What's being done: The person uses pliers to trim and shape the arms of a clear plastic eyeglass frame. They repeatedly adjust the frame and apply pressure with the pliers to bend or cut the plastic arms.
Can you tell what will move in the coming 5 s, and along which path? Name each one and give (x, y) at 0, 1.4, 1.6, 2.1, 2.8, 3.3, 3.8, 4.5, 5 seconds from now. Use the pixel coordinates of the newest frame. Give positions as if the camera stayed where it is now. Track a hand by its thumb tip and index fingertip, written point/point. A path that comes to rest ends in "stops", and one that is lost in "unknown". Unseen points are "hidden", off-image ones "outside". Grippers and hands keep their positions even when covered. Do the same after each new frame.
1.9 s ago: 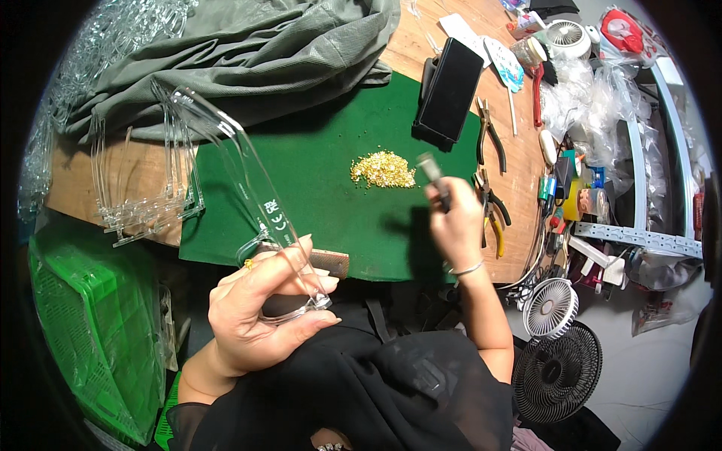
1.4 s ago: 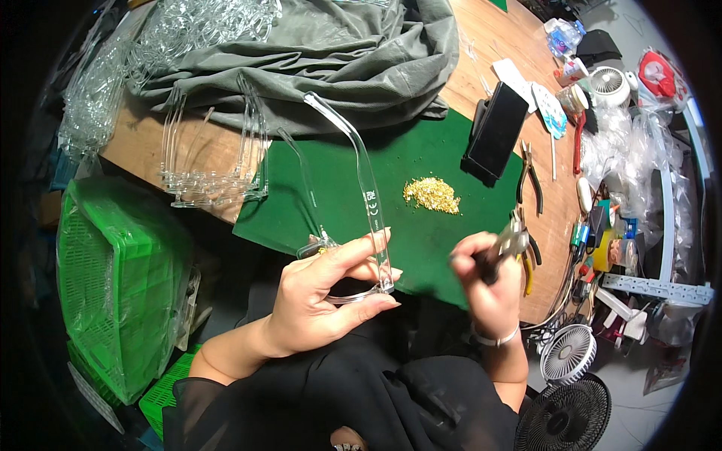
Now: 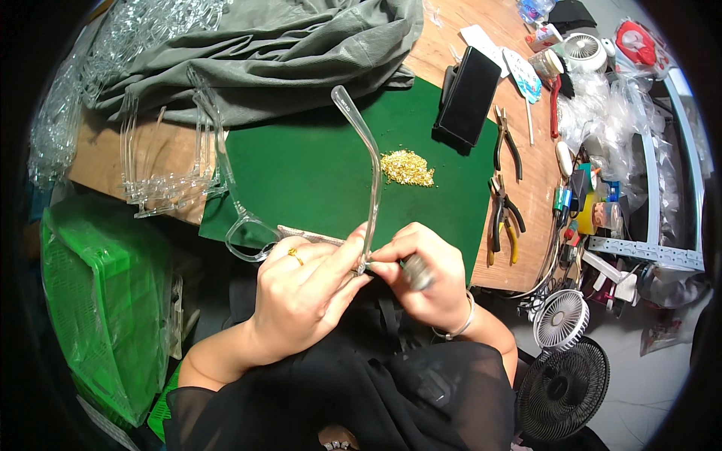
black-handled pliers with white jaws: (413, 271) (461, 295) (455, 313) (445, 327) (449, 325) (419, 299) (407, 307) (402, 301) (412, 283)
clear plastic eyeglass frame: (307, 231) (330, 243) (337, 252) (332, 257) (335, 258) (337, 265) (343, 263) (330, 266) (329, 249)
left hand: (356, 276)/(361, 225) (375, 298)/(364, 227) (381, 311)/(371, 240) (381, 318)/(370, 253) (378, 324)/(373, 254) (358, 326)/(371, 274) (356, 325)/(380, 289) (369, 341)/(380, 305) (362, 315)/(367, 260)
right hand: (380, 270)/(378, 255) (390, 257)/(402, 252) (372, 288)/(390, 281) (366, 300)/(385, 292) (365, 308)/(384, 296) (418, 295)/(405, 268) (411, 300)/(397, 278) (393, 292)/(403, 285) (414, 289)/(401, 255)

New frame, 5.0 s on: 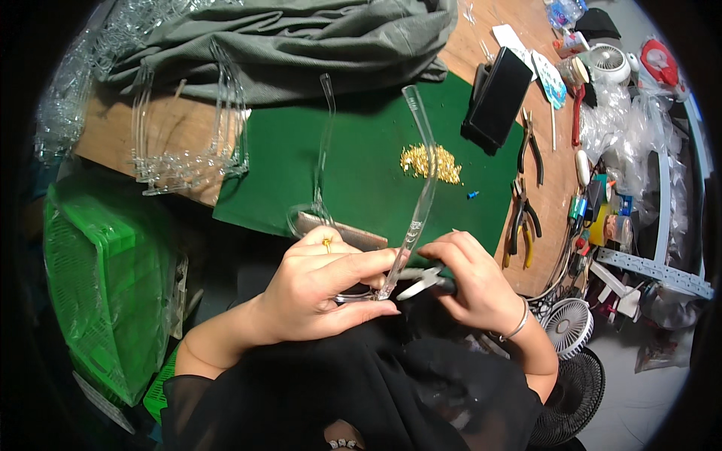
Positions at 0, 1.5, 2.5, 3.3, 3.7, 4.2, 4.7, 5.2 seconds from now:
black-handled pliers with white jaws: (435, 281) (422, 184) (474, 330) (474, 328) (474, 324) (470, 330) (462, 335) (471, 337)
clear plastic eyeglass frame: (359, 241) (358, 235) (367, 253) stops
left hand: (386, 311)/(400, 256) (391, 311)/(394, 237) (407, 322)/(413, 250) (407, 322)/(413, 254) stops
right hand: (436, 287)/(428, 251) (411, 187)/(423, 181) (400, 302)/(417, 291) (399, 305)/(418, 292) (398, 306)/(419, 291) (397, 304)/(417, 294) (395, 306)/(412, 297) (395, 310)/(416, 296)

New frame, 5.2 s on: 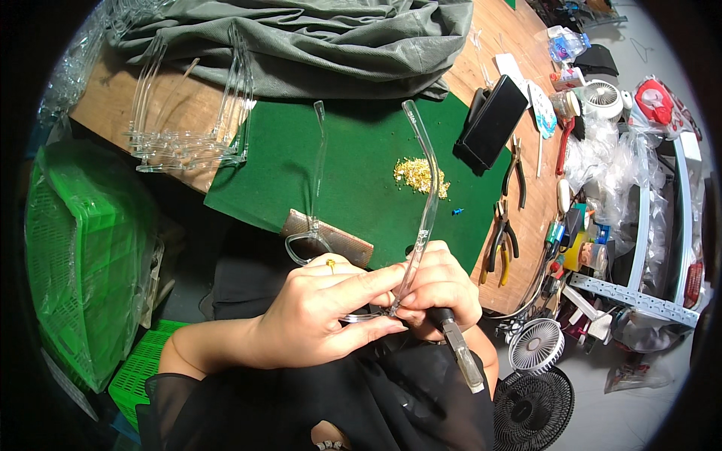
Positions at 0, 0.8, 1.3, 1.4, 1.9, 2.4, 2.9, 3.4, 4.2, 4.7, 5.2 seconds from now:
black-handled pliers with white jaws: (455, 338) (428, 296) (409, 304) (407, 307) (404, 308) (421, 241) (426, 245) (427, 258) (432, 261) (440, 237) (420, 225)
clear plastic eyeglass frame: (359, 255) (355, 255) (356, 258) (356, 255) (340, 258) (350, 240) (374, 243) (167, 282) hidden hidden hidden
stack of clear eyeglass frames: (190, 131) (190, 131) (190, 131) (190, 131) (190, 131) (190, 131) (190, 131) (190, 131) (195, 137) (102, 88) (79, 48)
left hand: (387, 325)/(400, 262) (375, 324)/(399, 270) (369, 318)/(393, 283) (366, 314)/(392, 286) (377, 329)/(393, 291) (369, 315)/(379, 228) (366, 311)/(384, 220) (97, 297)/(122, 228) (231, 184)/(222, 119) (79, 137)/(92, 102) unknown
right hand: (382, 311)/(403, 298) (411, 293)/(413, 270) (409, 305)/(401, 277) (408, 305)/(402, 280) (400, 304)/(404, 289) (399, 263)/(406, 237) (405, 255)/(409, 240) (404, 264)/(410, 247) (406, 263)/(413, 248) (411, 247)/(417, 235) (399, 236)/(406, 230)

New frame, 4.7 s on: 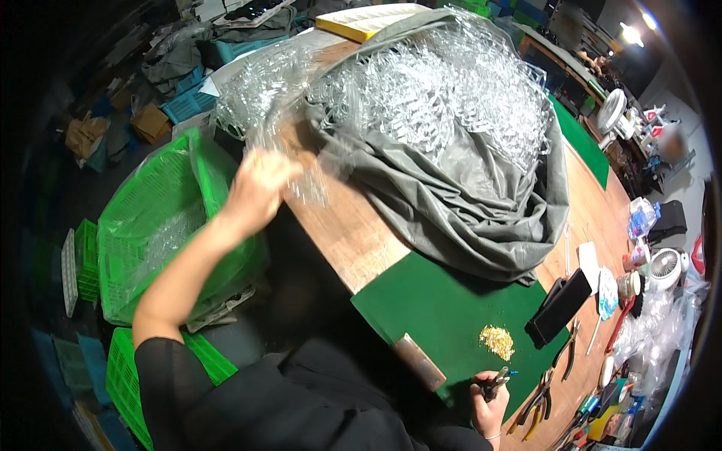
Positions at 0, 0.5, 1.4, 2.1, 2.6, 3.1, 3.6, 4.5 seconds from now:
black-handled pliers with white jaws: (493, 386) (483, 373) (471, 367) (491, 353) (509, 360) (491, 430) (498, 429) (460, 425)
stack of clear eyeglass frames: (305, 163) (270, 90) hidden hidden hidden hidden hidden hidden
clear plastic eyeglass frame: hidden hidden (446, 182) (436, 335) (434, 348) (445, 367) (444, 368) (434, 374)
left hand: (270, 182)/(296, 168) (266, 90)/(268, 90) (404, 150)/(432, 161) (437, 396)/(457, 356) (447, 407)/(468, 348) (454, 422)/(476, 370) (450, 430)/(476, 378) (434, 426)/(466, 390)
right hand: (470, 387)/(477, 380) (465, 377)/(471, 374) (468, 375)/(480, 360) (483, 360)/(491, 357) (489, 368)/(491, 367) (455, 403)/(472, 398) (454, 412)/(469, 404) (451, 428)/(460, 410)

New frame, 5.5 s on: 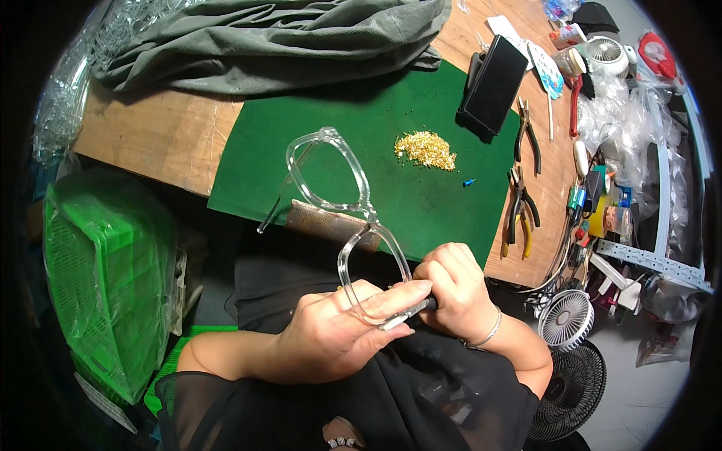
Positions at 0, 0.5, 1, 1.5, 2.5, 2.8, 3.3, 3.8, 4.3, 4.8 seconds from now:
black-handled pliers with white jaws: (423, 306) (418, 282) (430, 179) (483, 299) (477, 319) (476, 329) (473, 335) (465, 334) (469, 338) (425, 293)
clear plastic eyeglass frame: (355, 216) (342, 205) (273, 191) (345, 232) (357, 242) (358, 252) (355, 251) (349, 247) (349, 245) (344, 240)
left hand: (398, 332)/(419, 281) (403, 330)/(409, 250) (351, 293)/(353, 227) (398, 312)/(396, 224) (401, 331)/(410, 246) (400, 334)/(413, 252) (397, 338)/(413, 255) (397, 337)/(408, 250) (394, 337)/(408, 253) (384, 331)/(401, 259)
right hand: (417, 290)/(420, 276) (418, 281)/(416, 248) (426, 188)/(434, 179) (412, 260)/(425, 254) (399, 298)/(419, 289) (398, 306)/(417, 291) (396, 309)/(414, 296) (392, 308)/(412, 294) (397, 313)/(413, 296) (419, 293)/(412, 267)

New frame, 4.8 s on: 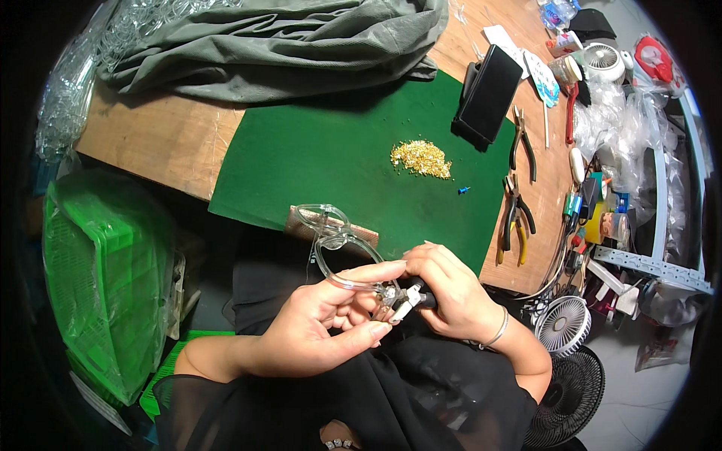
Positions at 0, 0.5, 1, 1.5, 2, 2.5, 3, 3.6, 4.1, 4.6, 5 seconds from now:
black-handled pliers with white jaws: (419, 298) (410, 308) (408, 307) (428, 261) (397, 223) (407, 173) (421, 182) (413, 175) (446, 167) (411, 181) (454, 274)
clear plastic eyeglass frame: (340, 245) (339, 231) (335, 226) (309, 213) (302, 158) (320, 163) (343, 164) (335, 172) (341, 174) (343, 165) (359, 172)
left hand: (378, 333)/(395, 263) (381, 329)/(403, 278) (392, 332)/(405, 283) (367, 311)/(377, 262) (367, 287)/(378, 249) (337, 260)/(277, 153) (370, 275)/(307, 161) (367, 280)/(303, 168) (375, 284)/(312, 176) (374, 272)/(315, 167) (380, 274)/(331, 173)
right hand: (413, 298)/(406, 271) (404, 303)/(406, 284) (402, 294)/(413, 282) (427, 270)/(422, 238) (412, 234)/(410, 183) (409, 187)/(416, 177) (419, 193)/(426, 182) (408, 188)/(419, 181) (427, 175)/(438, 174) (410, 192)/(419, 183) (379, 270)/(397, 257)

